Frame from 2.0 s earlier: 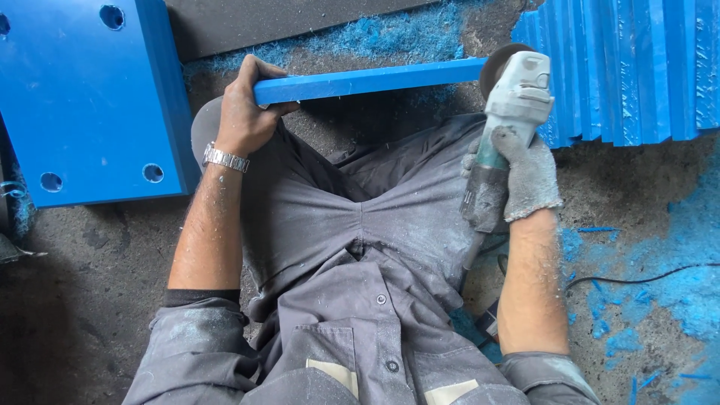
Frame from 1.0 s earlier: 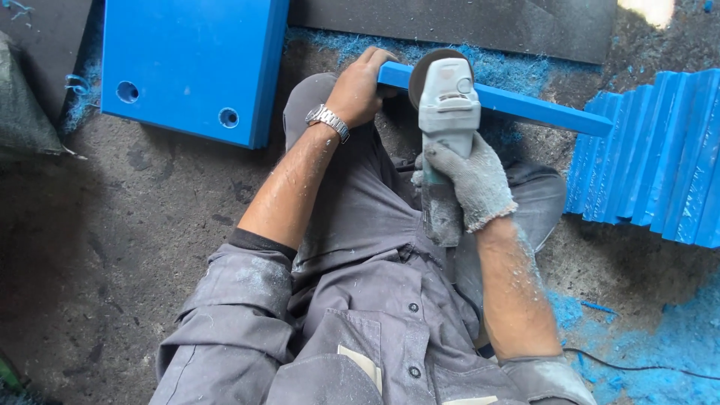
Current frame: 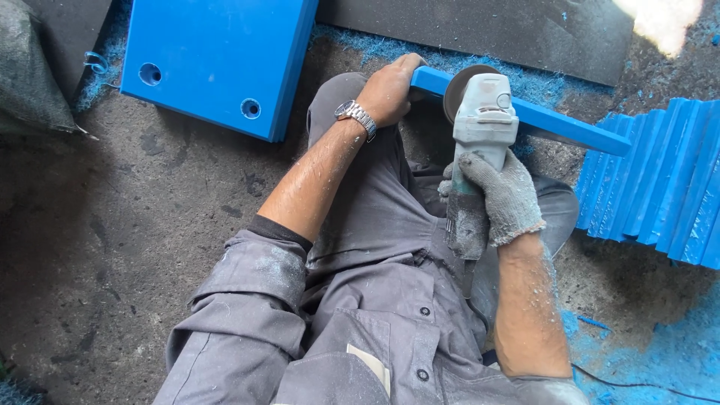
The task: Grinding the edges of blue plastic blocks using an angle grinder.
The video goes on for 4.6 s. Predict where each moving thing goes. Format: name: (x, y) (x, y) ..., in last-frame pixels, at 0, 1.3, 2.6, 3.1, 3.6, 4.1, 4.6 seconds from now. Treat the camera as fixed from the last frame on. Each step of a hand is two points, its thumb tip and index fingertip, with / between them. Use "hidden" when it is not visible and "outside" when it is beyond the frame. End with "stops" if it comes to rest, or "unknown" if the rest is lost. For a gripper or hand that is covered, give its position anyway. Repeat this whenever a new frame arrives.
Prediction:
angle grinder: (478, 158) (534, 200) (556, 306) (570, 301) (598, 257) (591, 300) (556, 302)
blue plastic block with four holes: (521, 111) (512, 116) (479, 66) (549, 104) (539, 126) (565, 103) (541, 82)
left hand: (412, 93)/(419, 66) (423, 104)/(419, 71) (571, 93)/(591, 69) (484, 97)/(498, 61) (483, 124)/(483, 80) (506, 91)/(520, 57) (541, 93)/(561, 67)
right hand: (463, 159)/(465, 143) (546, 189)/(523, 182) (580, 309)/(565, 286) (579, 310)/(582, 279) (606, 267)/(602, 232) (605, 325)/(587, 280) (540, 295)/(573, 309)

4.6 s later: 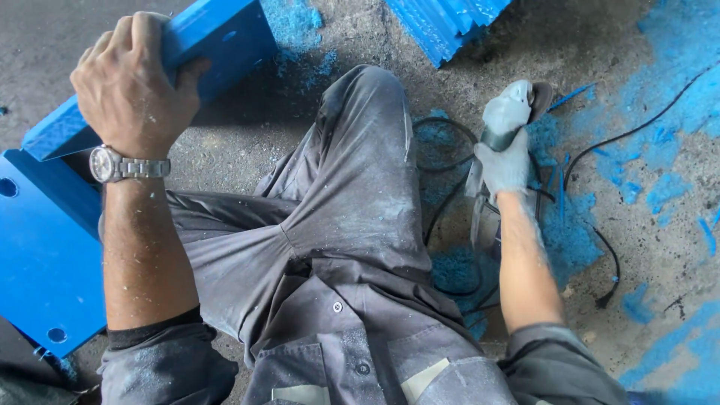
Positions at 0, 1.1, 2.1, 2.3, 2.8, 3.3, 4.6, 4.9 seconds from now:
angle grinder: (503, 133) (502, 103) (447, 119) stops
blue plastic block with four holes: (174, 68) (194, 55) (275, 107) (276, 103) (137, 150) (21, 280) (33, 258) (28, 261)
left hand: (197, 66)/(158, 47) (221, 54)/(187, 33) (223, 122)/(195, 136) (221, 112)/(220, 130) (74, 260)/(55, 236) outside (101, 285)/(76, 335) (103, 287)/(80, 332)
right hand: (477, 145)/(519, 123) (475, 125)/(501, 107) (342, 100)/(335, 93) (344, 103)/(338, 97) (250, 163)/(239, 151) (38, 290)/(49, 290) (100, 307)/(112, 293) (95, 311)/(105, 298)

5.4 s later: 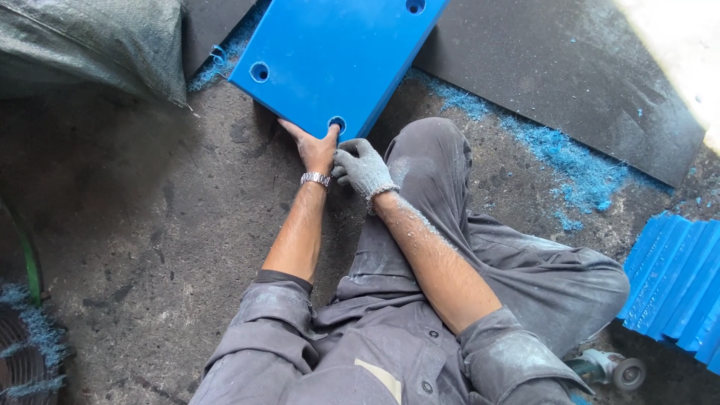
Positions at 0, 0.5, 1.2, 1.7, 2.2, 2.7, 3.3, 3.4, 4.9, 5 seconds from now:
blue plastic block with four holes: hidden hidden outside outside (713, 348) (582, 255) (591, 243) (595, 247) (600, 260) (598, 259)
left hand: (335, 127)/(276, 118) (400, 135)/(374, 109) (648, 374)/(647, 360) outside (589, 313)/(587, 238) (521, 194)/(497, 187) (538, 219)/(528, 164) (531, 219)/(524, 166) (528, 222)/(527, 176) (527, 222)/(527, 176)
right hand: (336, 151)/(341, 147) (544, 207)/(555, 190) outside outside outside (672, 316)/(660, 301) (659, 278)/(653, 303) (650, 267)/(635, 289) (548, 258)/(603, 239) (592, 286)/(651, 279)

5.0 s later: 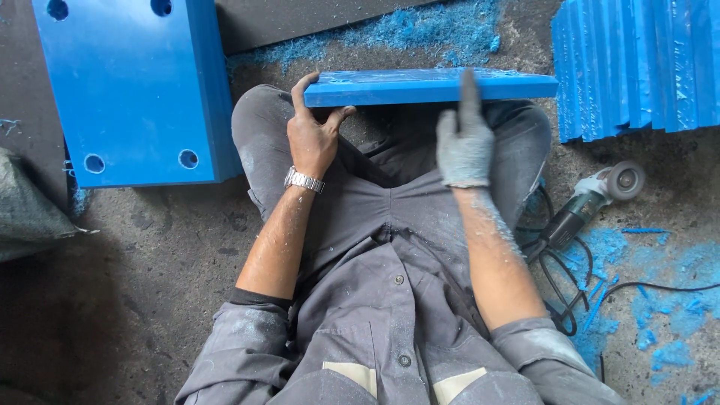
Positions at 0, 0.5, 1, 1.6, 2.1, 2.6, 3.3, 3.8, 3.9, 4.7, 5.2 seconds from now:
angle grinder: (587, 202) (587, 202) (587, 202) (587, 202) (587, 202) (587, 202) (587, 202) (587, 202) (587, 202) (587, 202) (606, 211)
blue plastic block with four holes: (430, 87) (429, 89) (423, 91) (421, 89) (425, 91) (437, 88) (432, 89) (454, 69) (456, 58) (483, 38) (441, 48)
left hand: (351, 109)/(311, 75) (351, 111)/(310, 79) (350, 113)/(310, 79) (350, 115)/(307, 80) (347, 115)/(307, 80) (356, 113)/(315, 84) (346, 112)/(310, 80) (340, 98)/(314, 68) (345, 85)/(319, 64) (413, 78)/(397, 42) (377, 82)/(360, 51)
right hand: (442, 113)/(466, 68) (468, 113)/(485, 79) (472, 87)/(478, 82) (475, 88)/(480, 81) (467, 98)/(472, 93) (421, 108)/(453, 65) (570, 53)/(540, 70) (653, 26)/(585, 45) (630, 0)/(567, 29) (482, 58)/(527, 1) (588, 221)/(620, 236)

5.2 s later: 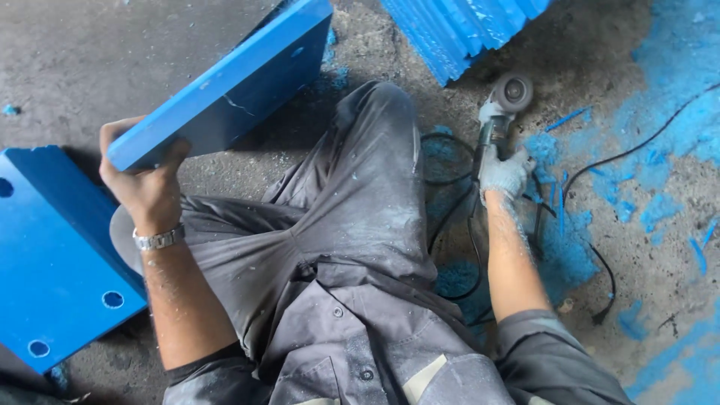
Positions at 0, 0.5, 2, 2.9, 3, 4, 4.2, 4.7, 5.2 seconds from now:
angle grinder: (495, 129) (500, 123) (390, 109) (373, 122) (347, 135) (261, 200) (316, 160) (227, 218) (207, 236)
blue plastic block with four holes: (231, 88) (233, 95) (261, 111) (259, 114) (255, 116) (249, 112) (244, 115) (235, 114) (226, 126)
left hand: (191, 145)/(155, 130) (201, 149)/(166, 140) (226, 162)/(186, 147) (228, 165)/(186, 151) (227, 166)/(186, 151) (211, 165)/(178, 151) (214, 164)/(180, 152) (206, 162)/(172, 154) (206, 163)/(170, 154)
right hand: (488, 146)/(521, 144) (476, 139)/(499, 139) (395, 142)/(380, 108) (369, 162)/(362, 124) (345, 182)/(341, 140) (270, 246)/(269, 200) (314, 207)/(310, 163) (239, 263)/(237, 222) (223, 277)/(222, 236)

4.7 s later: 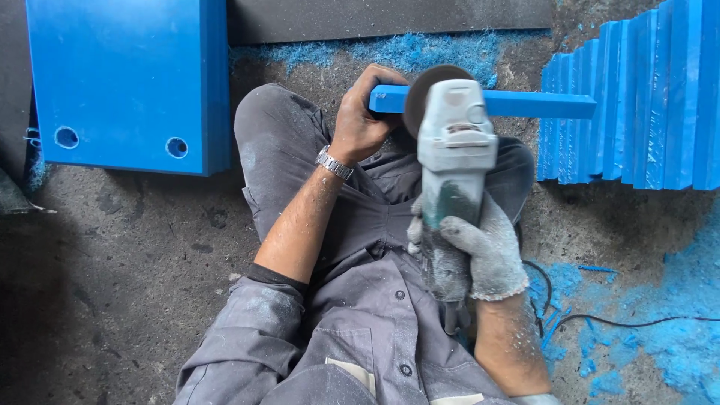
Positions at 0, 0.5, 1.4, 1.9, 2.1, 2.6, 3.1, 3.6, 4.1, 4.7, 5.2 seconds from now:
angle grinder: (452, 182) (426, 183) (604, 205) (503, 225) (430, 221) (542, 223) (610, 277) (632, 274) (611, 264) (583, 187) (577, 172)
blue plastic block with four holes: (484, 102) (468, 105) (480, 111) (483, 112) (475, 112) (468, 123) (507, 98) (490, 60) (536, 63) (463, 100) (454, 97)
left hand: (410, 113)/(402, 88) (411, 114)/(399, 87) (405, 121)/(401, 93) (413, 130)/(403, 100) (410, 131)/(398, 102) (407, 135)/(397, 109) (451, 101)/(460, 67) (584, 63)/(605, 31) (457, 47)/(461, 9) (374, 108)/(372, 79) (365, 107)/(361, 79)
right hand: (445, 225)/(436, 187) (423, 226)/(415, 187) (602, 231)/(575, 197) (513, 259)/(473, 208) (436, 235)/(411, 212) (556, 221)/(514, 203) (638, 265)/(602, 238) (632, 269)/(603, 236) (617, 276)/(593, 234) (593, 191)/(572, 170) (585, 165)/(568, 149)

